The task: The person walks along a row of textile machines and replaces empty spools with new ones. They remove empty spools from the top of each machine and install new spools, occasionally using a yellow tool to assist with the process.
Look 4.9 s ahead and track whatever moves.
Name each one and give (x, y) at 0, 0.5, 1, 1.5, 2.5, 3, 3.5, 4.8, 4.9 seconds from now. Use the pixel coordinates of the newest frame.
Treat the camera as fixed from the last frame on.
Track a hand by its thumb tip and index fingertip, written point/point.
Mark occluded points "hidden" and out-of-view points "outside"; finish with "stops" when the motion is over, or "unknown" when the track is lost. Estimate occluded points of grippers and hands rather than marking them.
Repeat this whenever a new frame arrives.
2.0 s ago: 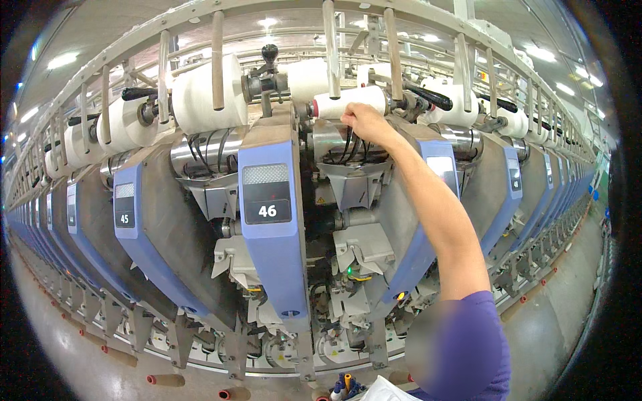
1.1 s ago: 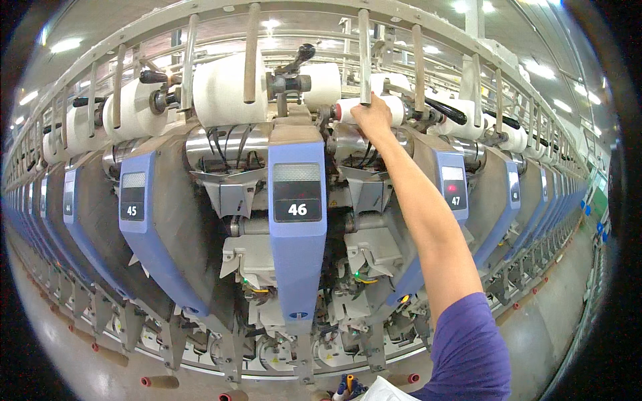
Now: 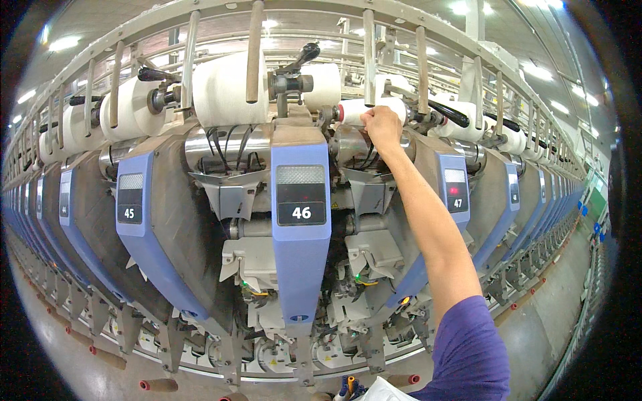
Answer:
right hand: (364, 115)/(367, 118) (365, 117)/(371, 118) (369, 121)/(371, 102) (355, 103)/(362, 97) (356, 106)/(356, 102) (373, 116)/(372, 111) (355, 111)/(355, 104) (358, 120)/(355, 115) (360, 130)/(360, 123)

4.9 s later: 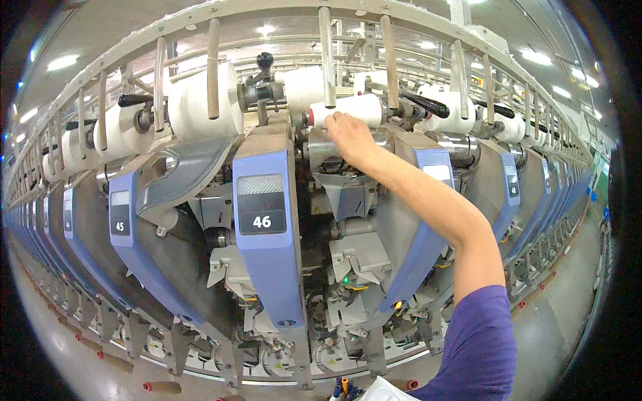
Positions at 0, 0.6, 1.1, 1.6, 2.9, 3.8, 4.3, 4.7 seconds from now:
right hand: (334, 132)/(333, 125) (347, 156)/(359, 129) (366, 120)/(372, 100) (293, 159)/(292, 141) (406, 296)/(402, 305) (236, 377)/(238, 367) (92, 341)/(96, 342) (69, 339)/(71, 339)

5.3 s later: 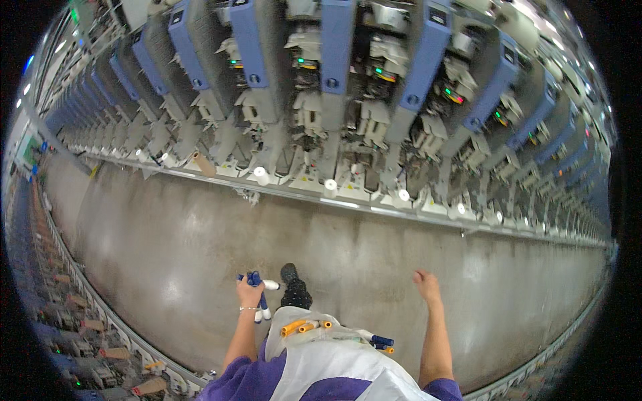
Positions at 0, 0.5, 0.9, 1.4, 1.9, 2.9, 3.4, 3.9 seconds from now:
bunch of blue bobbins with white yarn: (260, 293) (210, 255) (223, 255) (240, 253) (244, 244) (242, 227) (215, 195) hidden
left hand: (262, 283)/(250, 276) (214, 252)/(205, 249) (218, 258)/(218, 260) (227, 258)/(227, 259) (228, 249)/(230, 247) (241, 229)/(237, 230) (221, 198)/(221, 200) (212, 192)/(211, 197)
right hand: (417, 274)/(417, 271) (298, 184)/(298, 184) (308, 168)/(314, 168) (313, 162)/(318, 162) (312, 159)/(316, 158) (310, 168)/(313, 168) (332, 100)/(338, 105) (327, 94)/(327, 95)

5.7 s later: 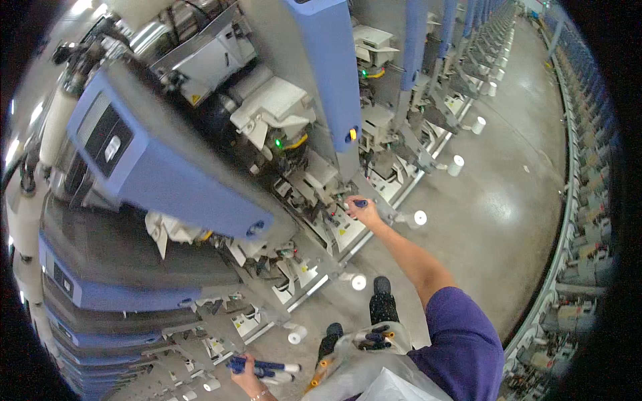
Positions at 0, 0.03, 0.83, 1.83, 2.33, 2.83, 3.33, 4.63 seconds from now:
bunch of blue bobbins with white yarn: (263, 370) (268, 370) (345, 312) outside hidden hidden hidden hidden
single blue bobbin with white yarn: (359, 205) (354, 201) (436, 297) outside hidden hidden hidden hidden
left hand: (249, 354)/(244, 353) (252, 356)/(247, 355) (341, 297)/(338, 298) unknown
right hand: (350, 204)/(349, 205) (345, 198)/(343, 199) (427, 287)/(431, 301) outside unknown

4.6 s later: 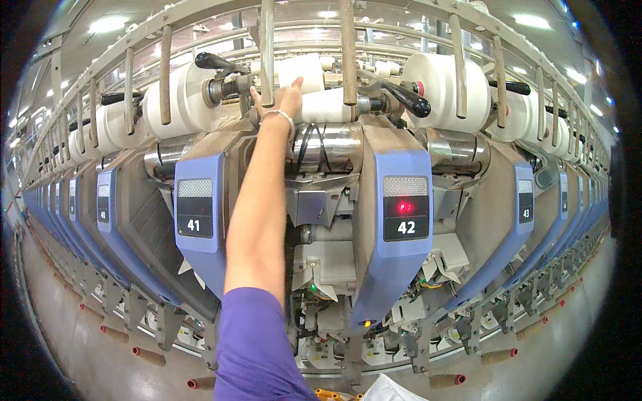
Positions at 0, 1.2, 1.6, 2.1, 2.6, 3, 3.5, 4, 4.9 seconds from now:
bunch of blue bobbins with white yarn: hidden outside outside hidden hidden hidden hidden hidden (595, 288)
large white yarn package: hidden hidden hidden hidden hidden hidden (573, 153) (573, 153) (565, 140)
left hand: (299, 89)/(295, 94) (311, 136)/(310, 134) (358, 329)/(365, 327) (347, 316)/(353, 314) (375, 329)/(379, 330) (416, 342)/(417, 343) (497, 337)/(501, 340) (550, 293)/(551, 294) (570, 158)/(572, 147)

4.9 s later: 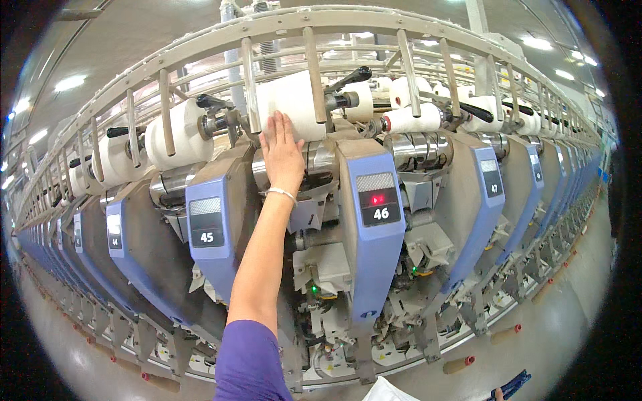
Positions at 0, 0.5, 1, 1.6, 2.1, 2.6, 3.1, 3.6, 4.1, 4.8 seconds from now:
bunch of blue bobbins with white yarn: (508, 389) hidden hidden (515, 393) outside (502, 398) (469, 400) outside (95, 367) (56, 327)
left hand: (299, 139)/(282, 115) (316, 139)/(317, 124) (304, 132)/(303, 107) (304, 257)/(310, 252) (364, 318)/(372, 310) (356, 315)/(359, 313) (336, 388)/(342, 389) outside unknown

